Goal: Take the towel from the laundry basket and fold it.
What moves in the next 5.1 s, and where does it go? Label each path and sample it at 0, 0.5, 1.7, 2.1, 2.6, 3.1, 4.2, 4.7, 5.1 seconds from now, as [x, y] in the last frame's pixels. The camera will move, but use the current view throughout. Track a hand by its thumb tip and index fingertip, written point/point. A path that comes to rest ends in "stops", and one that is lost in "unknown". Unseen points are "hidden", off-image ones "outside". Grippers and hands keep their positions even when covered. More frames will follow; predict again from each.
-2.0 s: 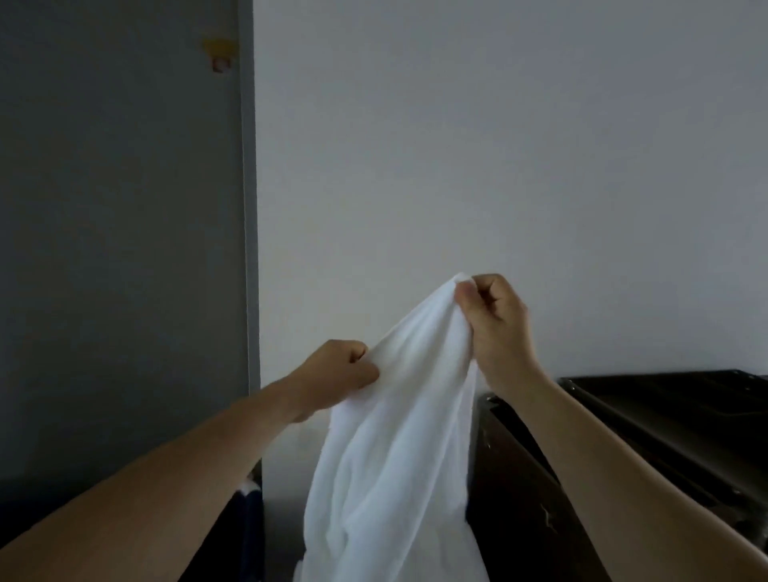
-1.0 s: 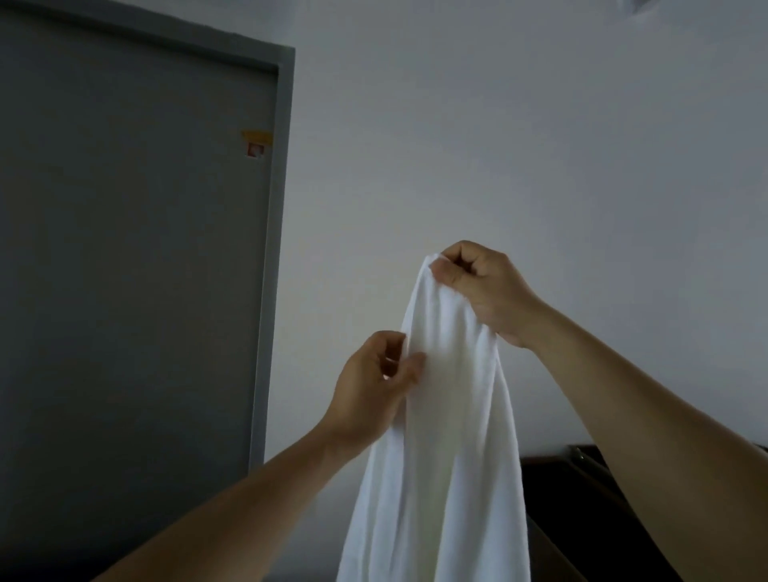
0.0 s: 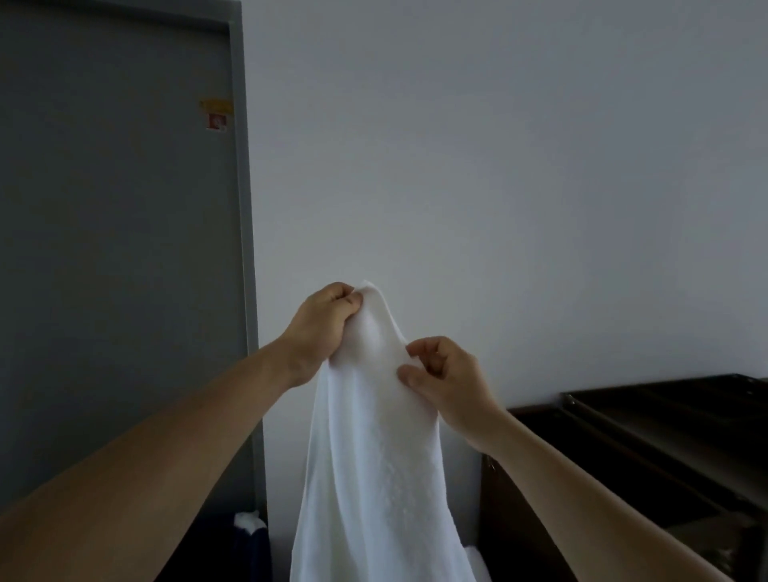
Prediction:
white towel: [374, 450] [394, 474] [387, 440] [422, 395] [429, 383] [428, 418] [442, 444] [371, 497] [446, 456]
left hand: [355, 293]/[363, 312] [392, 343]/[395, 359] [349, 351]/[349, 357] [368, 399]/[371, 354] [409, 406]/[408, 373] [360, 464]/[342, 488] [305, 443]/[309, 460] [393, 348]/[395, 364] [358, 416]/[364, 431]
right hand: [398, 369]/[405, 357] [390, 328]/[397, 331] [402, 282]/[406, 291] [420, 177]/[417, 193] [397, 186]/[401, 203] [442, 191]/[453, 210] [517, 212]/[530, 230] [402, 347]/[410, 364] [446, 274]/[463, 286]

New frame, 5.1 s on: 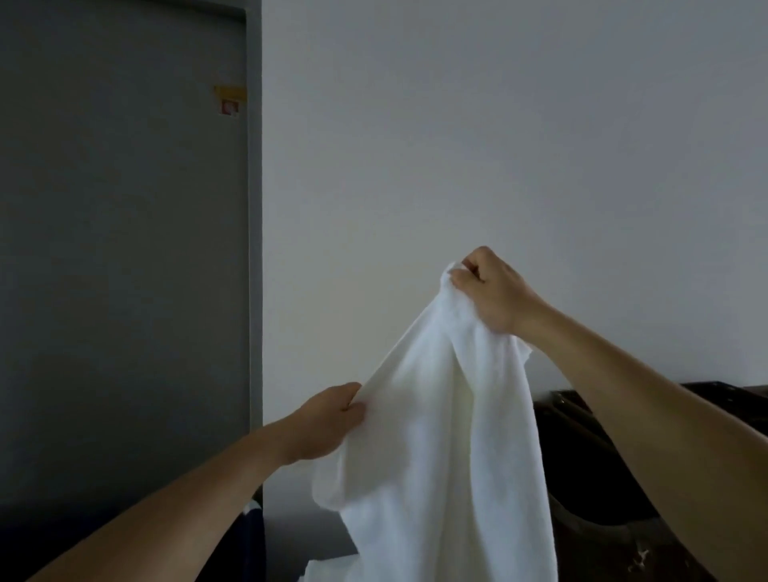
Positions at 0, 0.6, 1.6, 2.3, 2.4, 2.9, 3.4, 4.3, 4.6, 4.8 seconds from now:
white towel: [446, 438] [431, 415] [391, 480] [427, 420] [429, 427] [436, 443] [404, 438] [401, 317] [411, 323] [412, 341]
left hand: [363, 399]/[368, 413] [277, 310]/[297, 312] [402, 362]/[432, 377] [442, 272]/[446, 278] [444, 284]/[445, 294] [407, 294]/[402, 301] [337, 305]/[330, 314] [274, 166]/[279, 165] [277, 151]/[289, 144] [291, 189]/[297, 188]
right hand: [454, 268]/[470, 280] [511, 255]/[524, 277] [414, 361]/[400, 363] [465, 417]/[420, 386] [476, 429]/[437, 388] [495, 461]/[482, 424] [513, 452]/[509, 429] [546, 158]/[547, 136] [571, 153]/[566, 149] [558, 188]/[558, 183]

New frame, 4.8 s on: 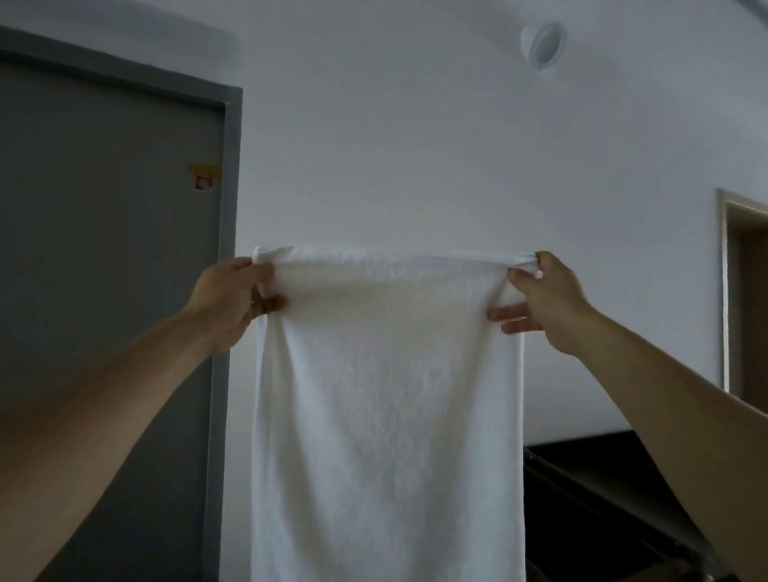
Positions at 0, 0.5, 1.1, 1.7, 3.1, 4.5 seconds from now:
white towel: [390, 414] [385, 473] [396, 392] outside outside outside
left hand: [273, 271]/[279, 271] [292, 342]/[292, 348] [276, 286]/[275, 280] outside outside outside
right hand: [509, 270]/[508, 265] [472, 351]/[473, 350] [500, 296]/[504, 293] outside outside outside

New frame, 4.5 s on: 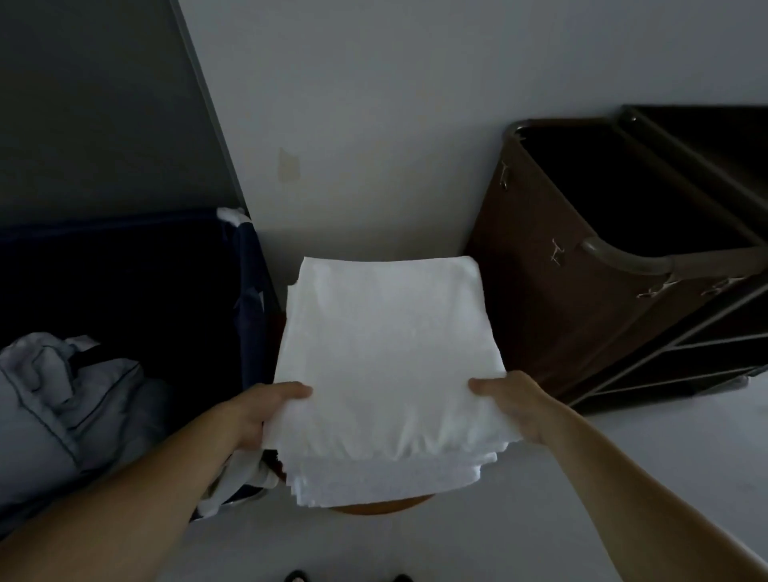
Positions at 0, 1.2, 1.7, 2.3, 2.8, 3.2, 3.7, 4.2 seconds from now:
white towel: [390, 354] [391, 340] [393, 348] [395, 351] [395, 349] [397, 348] [400, 368] [403, 363]
stack of folded white towels: [390, 462] [390, 462] [401, 458] [403, 454] [403, 451] [406, 443] [413, 481] [414, 470]
left hand: [318, 396]/[314, 405] [288, 373]/[280, 384] [319, 400]/[308, 420] [329, 402]/[327, 419] [323, 410]/[323, 422] [325, 408]/[329, 416] [317, 435]/[322, 440] [329, 424]/[331, 462]
right hand: [465, 382]/[478, 393] [488, 357]/[500, 369] [469, 394]/[477, 411] [474, 398]/[468, 406] [478, 395]/[469, 414] [483, 390]/[466, 391] [492, 411]/[480, 423] [488, 402]/[479, 433]

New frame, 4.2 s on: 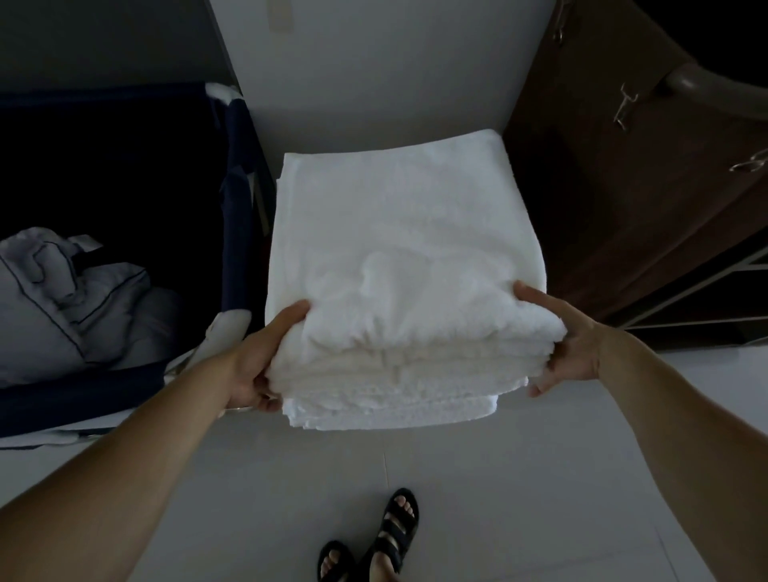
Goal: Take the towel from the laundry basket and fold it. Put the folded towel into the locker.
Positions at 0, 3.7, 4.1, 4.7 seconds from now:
white towel: [406, 246] hidden [434, 311] outside
stack of folded white towels: [408, 362] hidden [431, 339] [726, 460]

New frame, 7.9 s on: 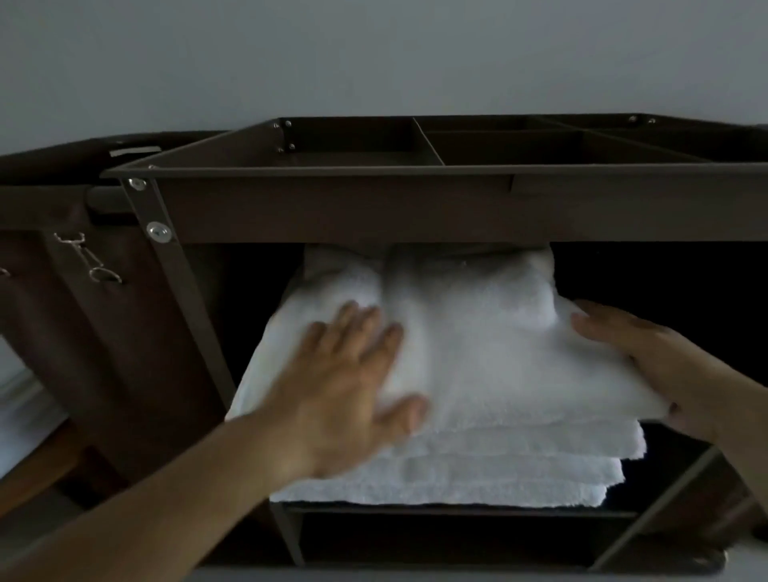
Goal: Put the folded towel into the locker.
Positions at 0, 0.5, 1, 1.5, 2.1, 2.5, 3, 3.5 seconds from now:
white towel: [444, 342] [425, 343] [406, 279] [361, 276] [361, 282] [339, 313] [339, 313] hidden
stack of folded white towels: [446, 402] [431, 392] [409, 337] [366, 327] [370, 332] [364, 350] [364, 350] hidden
left hand: [420, 398]/[394, 312] [352, 458]/[407, 453] [339, 370]/[385, 308] [301, 384]/[319, 295] [286, 372]/[255, 285] [87, 452]/[107, 344] outside outside
right hand: [613, 348]/[580, 306] [600, 401]/[546, 398] [513, 306]/[505, 312] [454, 298]/[449, 308] [460, 295]/[495, 280] [301, 306]/[357, 287] outside outside

